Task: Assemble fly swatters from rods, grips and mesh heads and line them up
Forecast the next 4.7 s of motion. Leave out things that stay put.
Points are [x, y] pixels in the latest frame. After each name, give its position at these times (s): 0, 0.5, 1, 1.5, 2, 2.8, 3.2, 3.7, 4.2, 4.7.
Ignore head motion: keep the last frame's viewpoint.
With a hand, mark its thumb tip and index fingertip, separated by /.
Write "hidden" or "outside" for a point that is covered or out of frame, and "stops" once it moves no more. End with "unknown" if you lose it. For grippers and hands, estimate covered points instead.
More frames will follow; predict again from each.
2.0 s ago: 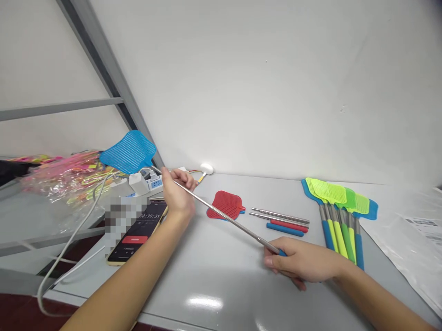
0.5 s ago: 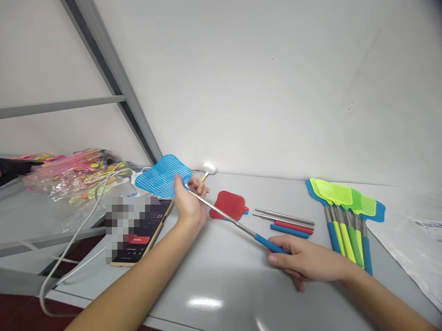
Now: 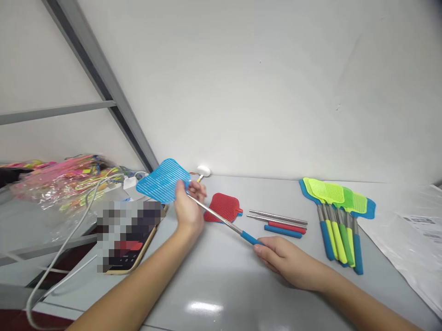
blue telescopic fly swatter: [211, 211] [225, 217] [220, 220] [229, 219] [373, 217] [342, 211] [345, 211] [338, 211] stops
blue handle grip: [282, 231] [282, 231] [282, 231] [282, 231] [282, 231] [282, 231] [282, 231] [282, 231] [277, 232] [284, 254]
left hand: [184, 183]/[198, 190] [214, 192]/[233, 206] [211, 194]/[234, 206] [227, 193]/[244, 208] [255, 226]/[259, 235] [251, 221]/[249, 233] [248, 219]/[247, 230] [251, 221]/[241, 234] [270, 257]/[269, 233] [268, 258]/[265, 250]
right hand: [253, 246]/[271, 263] [250, 249]/[265, 274] [243, 259]/[258, 276] [247, 255]/[253, 265] [374, 240]/[374, 222] [344, 234]/[345, 220] [342, 237]/[337, 223] [321, 228]/[314, 219] [272, 213]/[272, 218] [278, 214]/[276, 217]

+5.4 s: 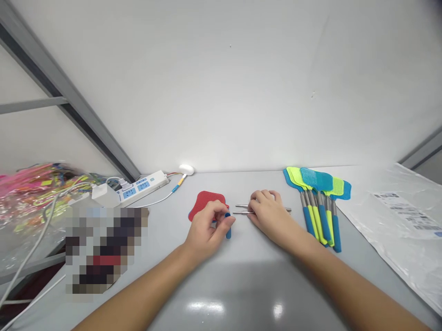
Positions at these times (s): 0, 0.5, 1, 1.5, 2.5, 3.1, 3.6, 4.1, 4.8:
blue handle grip: [228, 225] [234, 219] [237, 226] [238, 231] [244, 232] [244, 228] [246, 234] stops
telescopic metal rod: [257, 214] [288, 188] [284, 195] [284, 196] [256, 213] [257, 204] [253, 223] [254, 212] [249, 216]
left hand: [230, 218]/[226, 216] [239, 222]/[234, 221] [242, 230]/[237, 234] [244, 234]/[241, 235] [247, 238]/[245, 237] [250, 238]/[240, 239] [254, 246]/[235, 245] [251, 243]/[246, 242] [247, 243]/[253, 235]
right hand: [250, 211]/[251, 212] [294, 187]/[294, 184] [293, 194]/[292, 193] [289, 195]/[289, 193] [250, 223]/[248, 218] [246, 204]/[243, 193] [230, 186]/[243, 206] [224, 197]/[231, 213] [218, 204]/[228, 218]

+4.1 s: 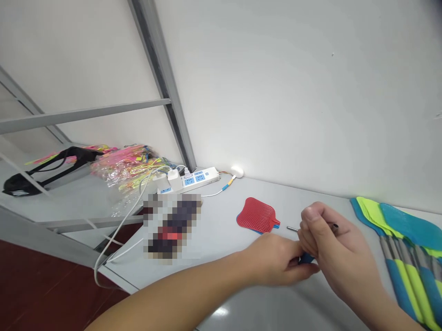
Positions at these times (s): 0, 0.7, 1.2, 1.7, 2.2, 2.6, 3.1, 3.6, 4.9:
blue handle grip: [305, 259] [300, 260] [325, 276] [355, 294] [392, 318] [388, 312] [384, 305] [359, 293] hidden
telescopic metal rod: [321, 239] [318, 242] [310, 247] [310, 241] [317, 266] [316, 263] [316, 259] [297, 274] [326, 249]
blue mesh swatter head: hidden hidden hidden hidden [270, 272] [280, 265] [285, 232] [261, 262] [274, 203]
red mesh swatter head: [257, 215] [257, 215] [257, 215] [264, 216] [270, 256] [273, 240] [264, 204] [270, 213] [286, 223]
left hand: [316, 275]/[305, 270] [309, 272]/[316, 265] [308, 277]/[307, 265] [277, 229]/[270, 205] [280, 229]/[267, 228] [270, 199]/[273, 216] [264, 190]/[259, 190] [266, 205]/[263, 191] [293, 225]/[293, 237]
right hand: [305, 214]/[309, 234] [298, 220]/[302, 239] [301, 236]/[292, 238] [299, 235]/[296, 244] [284, 265]/[297, 258] [283, 254]/[296, 256] [284, 247]/[293, 239] [276, 283]/[277, 264] [308, 235]/[304, 240]

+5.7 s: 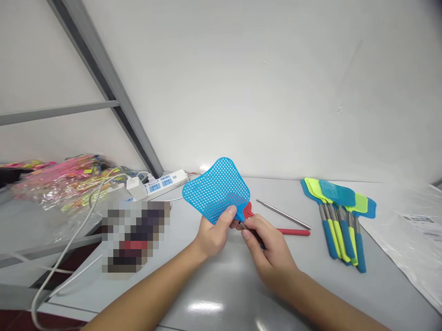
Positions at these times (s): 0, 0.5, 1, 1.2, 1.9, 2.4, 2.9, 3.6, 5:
blue handle grip: hidden hidden hidden hidden [254, 240] [250, 238] [259, 272] [271, 273] [320, 280]
telescopic metal rod: [257, 237] [258, 236] [246, 233] [247, 226] [252, 227] [245, 222] [253, 237] [247, 217] [247, 215]
blue mesh swatter head: [218, 190] [215, 191] [211, 189] [217, 184] [238, 175] [223, 174] [244, 185] [225, 169] [177, 161]
left hand: [232, 206]/[235, 221] [232, 208]/[235, 225] [233, 211]/[241, 219] [235, 206]/[242, 217] [250, 195]/[257, 211] [236, 190]/[245, 208] [254, 202]/[260, 223] [240, 184]/[243, 203] [230, 192]/[246, 212]
right hand: [245, 234]/[237, 234] [247, 232]/[235, 231] [241, 230]/[236, 237] [241, 226]/[235, 227] [241, 226]/[237, 237] [236, 227]/[239, 239] [247, 214]/[245, 240] [242, 211]/[245, 237] [253, 218]/[265, 240]

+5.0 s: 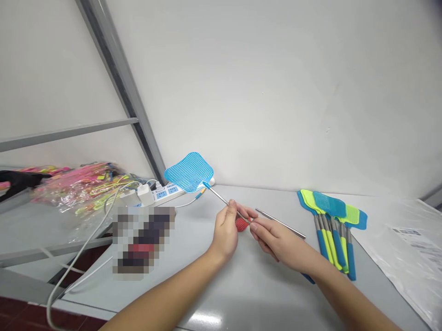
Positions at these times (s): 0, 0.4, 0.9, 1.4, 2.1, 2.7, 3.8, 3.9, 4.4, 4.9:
blue handle grip: [308, 278] [319, 261] [329, 245] [337, 246] [355, 246] [337, 247] [345, 250] [356, 252] [353, 242] [353, 240]
telescopic metal rod: [247, 221] [254, 218] [264, 230] [263, 225] [260, 224] [239, 223] [226, 220] [227, 220] [226, 223] [217, 215]
blue mesh swatter head: [189, 172] [200, 182] [195, 213] [189, 202] [174, 201] [145, 196] [125, 193] [124, 192] [109, 199] [107, 190]
left hand: [233, 200]/[246, 218] [238, 202]/[253, 221] [257, 229]/[258, 231] [256, 225]/[250, 226] [265, 235]/[253, 231] [259, 232]/[248, 232] [262, 233]/[253, 235] [263, 233]/[253, 235] [275, 233]/[270, 233] [259, 225]/[248, 228]
right hand: [252, 223]/[262, 243] [264, 228]/[273, 239] [269, 232]/[276, 240] [274, 231]/[279, 239] [290, 234]/[291, 238] [277, 235]/[279, 240] [287, 238]/[287, 241] [295, 240]/[294, 242] [302, 234]/[297, 234] [303, 232]/[298, 231]

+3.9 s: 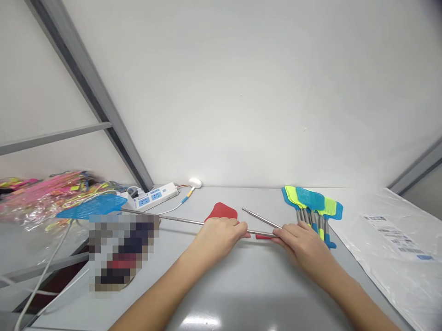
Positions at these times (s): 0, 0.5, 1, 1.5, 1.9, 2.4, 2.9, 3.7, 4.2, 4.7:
blue handle grip: [328, 245] [326, 235] [326, 234] [333, 235] [348, 235] [368, 232] [373, 231] [361, 238] [377, 240] [389, 239]
telescopic metal rod: [211, 224] [211, 227] [201, 220] [199, 224] [215, 228] [244, 225] [258, 222] [273, 234] [289, 228] [299, 230]
blue mesh swatter head: [94, 207] [76, 216] [72, 206] [62, 210] [78, 220] [113, 218] [134, 213] [183, 232] [204, 219] [216, 223]
left hand: [246, 234]/[237, 236] [258, 233]/[253, 233] [243, 226]/[232, 230] [245, 231]/[231, 233] [255, 232]/[243, 236] [242, 227]/[230, 230] [233, 219]/[218, 223] [261, 233]/[243, 226] [205, 194]/[200, 189] [221, 205]/[216, 206]
right hand: [276, 238]/[275, 240] [282, 232]/[279, 232] [284, 230]/[280, 228] [286, 233]/[283, 232] [270, 232]/[269, 231] [290, 228]/[287, 228] [293, 226]/[293, 227] [280, 233]/[280, 234] [291, 230]/[288, 229] [292, 230]/[291, 228]

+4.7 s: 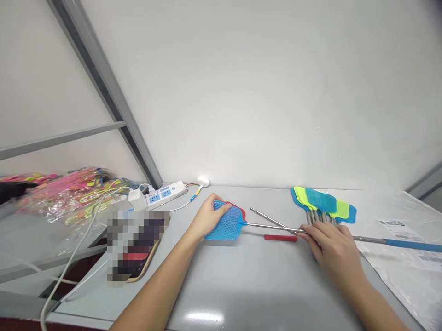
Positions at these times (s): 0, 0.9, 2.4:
blue handle grip: [413, 246] [364, 250] [274, 231]
telescopic metal rod: [311, 232] [302, 239] [251, 228]
blue mesh swatter head: [225, 222] [236, 219] [216, 222]
left hand: [231, 203]/[225, 204] [260, 230]/[254, 223] [222, 194]/[217, 205]
right hand: [304, 231]/[302, 230] [270, 235]/[268, 232] [275, 235]/[276, 235]

